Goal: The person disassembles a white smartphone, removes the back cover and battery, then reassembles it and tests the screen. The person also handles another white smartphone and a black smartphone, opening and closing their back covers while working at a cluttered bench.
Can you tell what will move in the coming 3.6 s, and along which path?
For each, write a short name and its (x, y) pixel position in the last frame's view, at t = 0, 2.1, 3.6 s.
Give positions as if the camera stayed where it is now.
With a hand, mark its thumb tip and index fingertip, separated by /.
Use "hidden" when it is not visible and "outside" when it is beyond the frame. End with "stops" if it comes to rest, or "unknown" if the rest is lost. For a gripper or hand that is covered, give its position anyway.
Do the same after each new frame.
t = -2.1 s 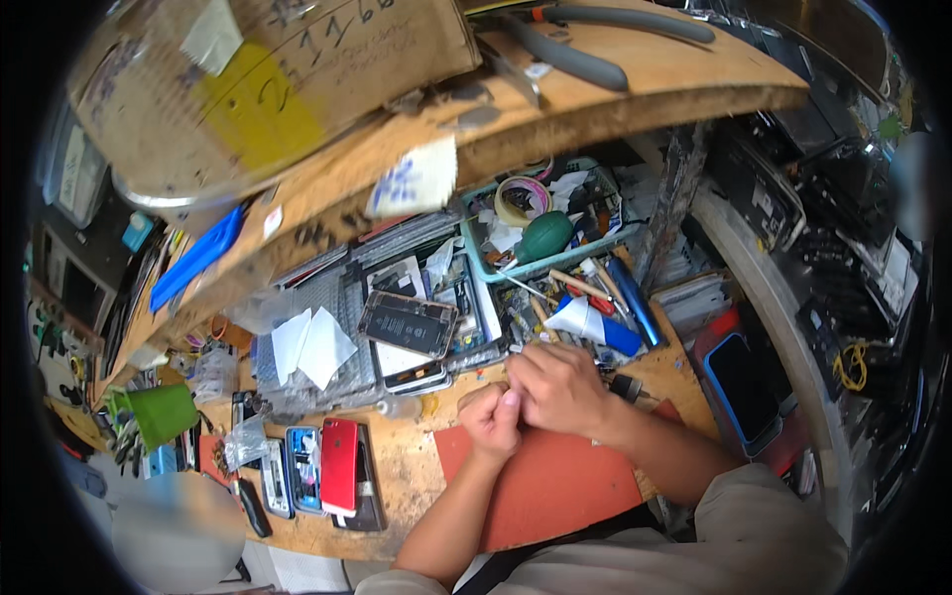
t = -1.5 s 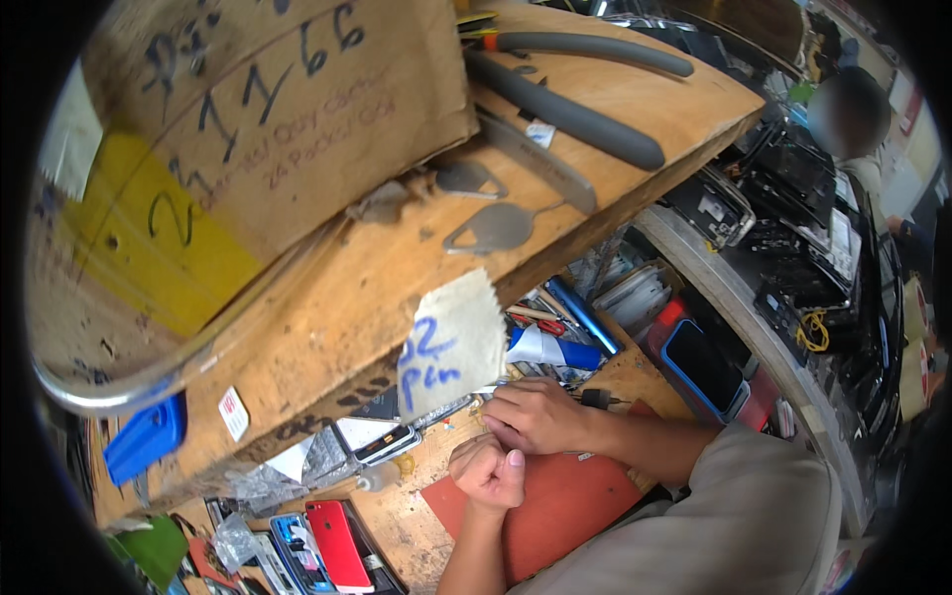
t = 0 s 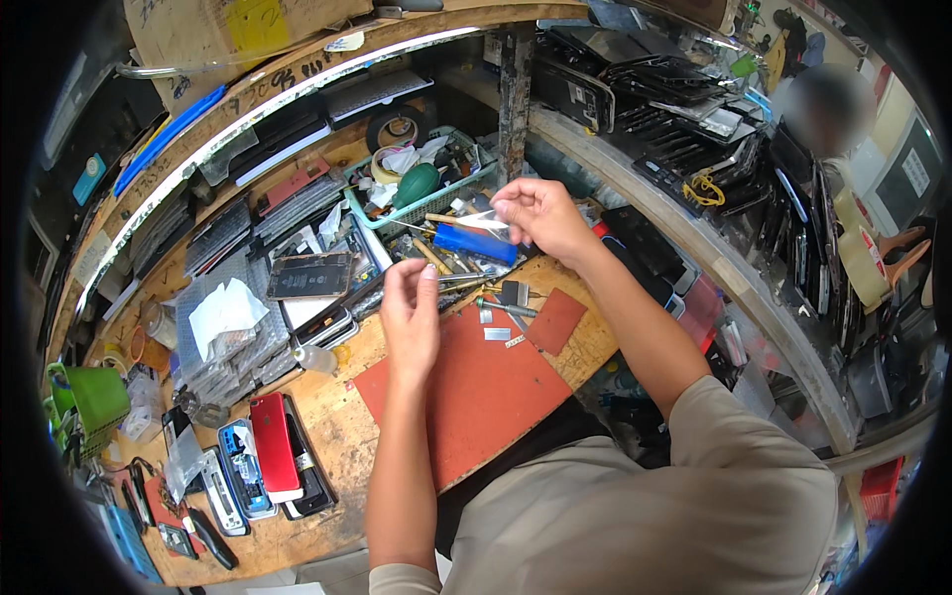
left hand: (432, 269)/(426, 271) (399, 449)/(392, 448) (500, 432)/(492, 424)
right hand: (494, 210)/(491, 210) (719, 541)/(749, 576) (420, 344)/(402, 313)

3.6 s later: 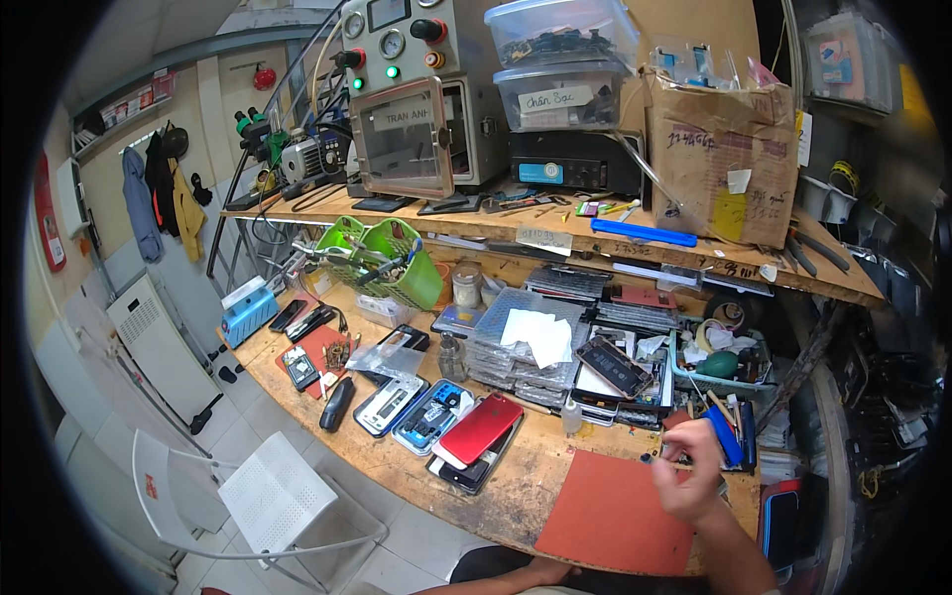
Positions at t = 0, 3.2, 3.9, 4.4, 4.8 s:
right hand: (655, 464)/(668, 438) (635, 486)/(632, 480) (624, 499)/(622, 493) (609, 557)/(618, 558) (602, 555)/(609, 554)

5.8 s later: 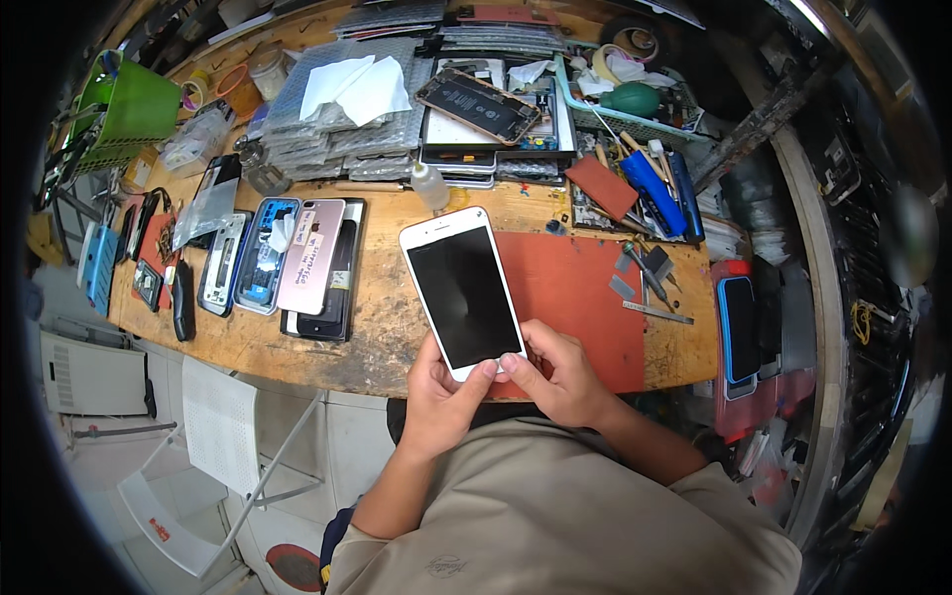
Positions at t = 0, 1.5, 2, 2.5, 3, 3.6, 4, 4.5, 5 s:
red smartphone with white front: (463, 293) (576, 206) (575, 211) (574, 214) (575, 213) (578, 213) (578, 211) (599, 210) (558, 181)
left hand: (492, 365)/(474, 322) (571, 276)/(568, 226) (569, 290)/(565, 236) (566, 293)/(565, 242) (564, 293)/(566, 245) (560, 294)/(567, 246) (563, 290)/(566, 235) (588, 292)/(589, 232) (552, 227)/(542, 201)
right hand: (503, 361)/(502, 351) (613, 167)/(553, 145) (615, 177)/(549, 158) (615, 180)/(547, 163) (615, 184)/(545, 168) (629, 185)/(548, 169) (627, 176)/(551, 163) (646, 176)/(573, 155) (593, 182)/(569, 171)

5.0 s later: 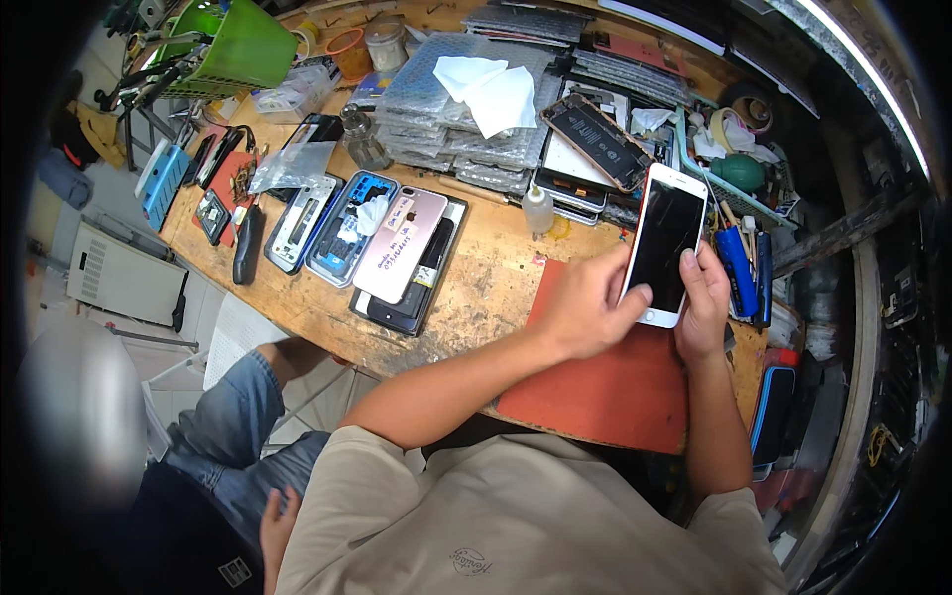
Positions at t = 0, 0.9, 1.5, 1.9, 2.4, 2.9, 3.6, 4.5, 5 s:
red smartphone with white front: (665, 245) (594, 348) stops
rose-gold smartphone with white front and labels: (400, 244) (383, 220) (610, 230) (586, 247) (584, 249) (608, 268) (575, 242) (617, 243) (603, 233)
left hand: (645, 284)/(641, 255) (410, 221)/(366, 171) (525, 117)/(635, 149) (512, 147)/(622, 189) (511, 149)/(622, 194) (545, 165)/(644, 224) (504, 142)/(624, 189) (553, 176)/(649, 212) (535, 161)/(638, 200)
right hand: (691, 250)/(671, 231) (582, 307)/(578, 297) (600, 308)/(582, 297) (580, 332)/(568, 321) (580, 337)/(565, 320) (621, 303)/(635, 262) (606, 306)/(597, 301) (607, 292)/(615, 279) (613, 310)/(608, 282)

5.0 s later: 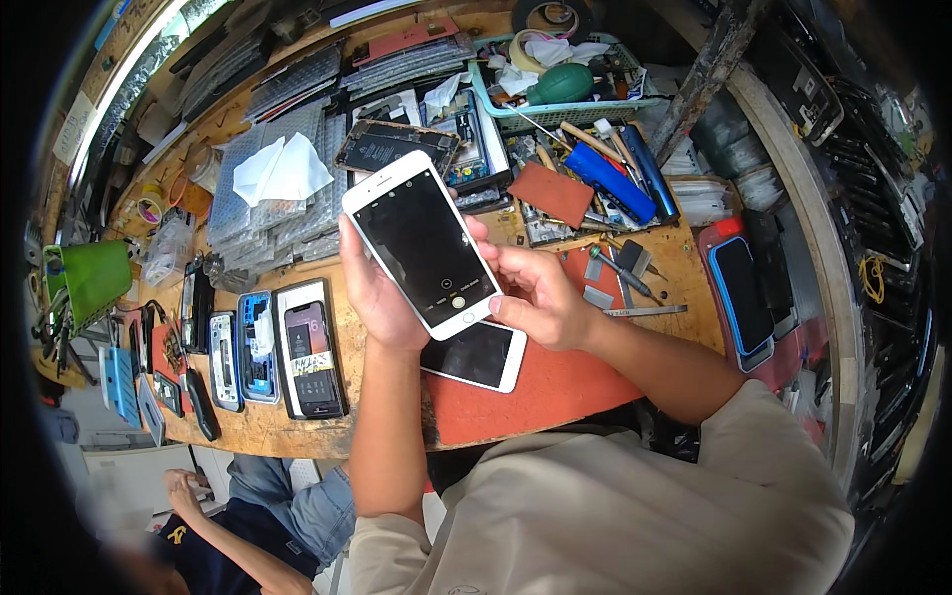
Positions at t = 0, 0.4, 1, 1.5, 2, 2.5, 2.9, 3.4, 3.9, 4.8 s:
rose-gold smartphone with white front and labels: (422, 245) (421, 246) (421, 247) (422, 244) (424, 243) (423, 251) (422, 259) (424, 249) (468, 225) (465, 235)
left hand: (331, 220)/(443, 191) (331, 219)/(446, 192) (329, 219)/(449, 193) (328, 224)/(447, 193) (334, 217)/(448, 191) (324, 239)/(437, 195) (318, 249)/(434, 202) (362, 226)/(418, 180) (429, 209)/(430, 191) (377, 210)/(412, 209)
right hand: (488, 302)/(468, 280) (492, 309)/(468, 285) (490, 312)/(461, 268) (466, 318)/(452, 279) (466, 313)/(455, 280) (470, 312)/(457, 278) (471, 313)/(455, 258) (499, 269)/(452, 269) (538, 215)/(460, 238) (527, 220)/(459, 251)

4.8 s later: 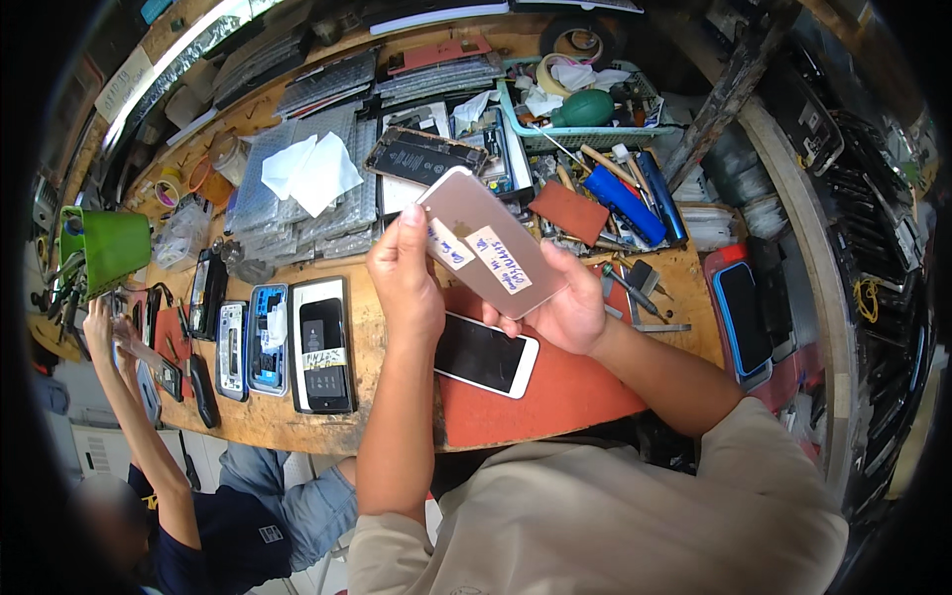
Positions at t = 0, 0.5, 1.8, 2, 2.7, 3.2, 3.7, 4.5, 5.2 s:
red smartphone with white front: (482, 356) (482, 356) (482, 356) (482, 356) (482, 356) (467, 350) (445, 301) (467, 280) (482, 265)
rose-gold smartphone with white front and labels: (488, 244) (485, 229) (482, 293) (484, 293) (481, 291) (485, 290) (502, 237) (470, 232) (515, 342)
left hand: (407, 213)/(439, 216) (359, 206)/(402, 193) (186, 307)/(195, 287) (191, 278)/(196, 266) (441, 379)/(430, 338) (508, 378)/(504, 339) (453, 314)/(469, 274) (418, 310)/(402, 277) (533, 373)/(547, 304)
right hand: (548, 234)/(480, 260) (556, 233)/(485, 241) (491, 348)/(495, 284) (489, 341)/(490, 291) (487, 315)/(494, 289) (505, 323)/(516, 270) (524, 226)/(531, 226) (503, 299)/(477, 255) (531, 235)/(531, 220)

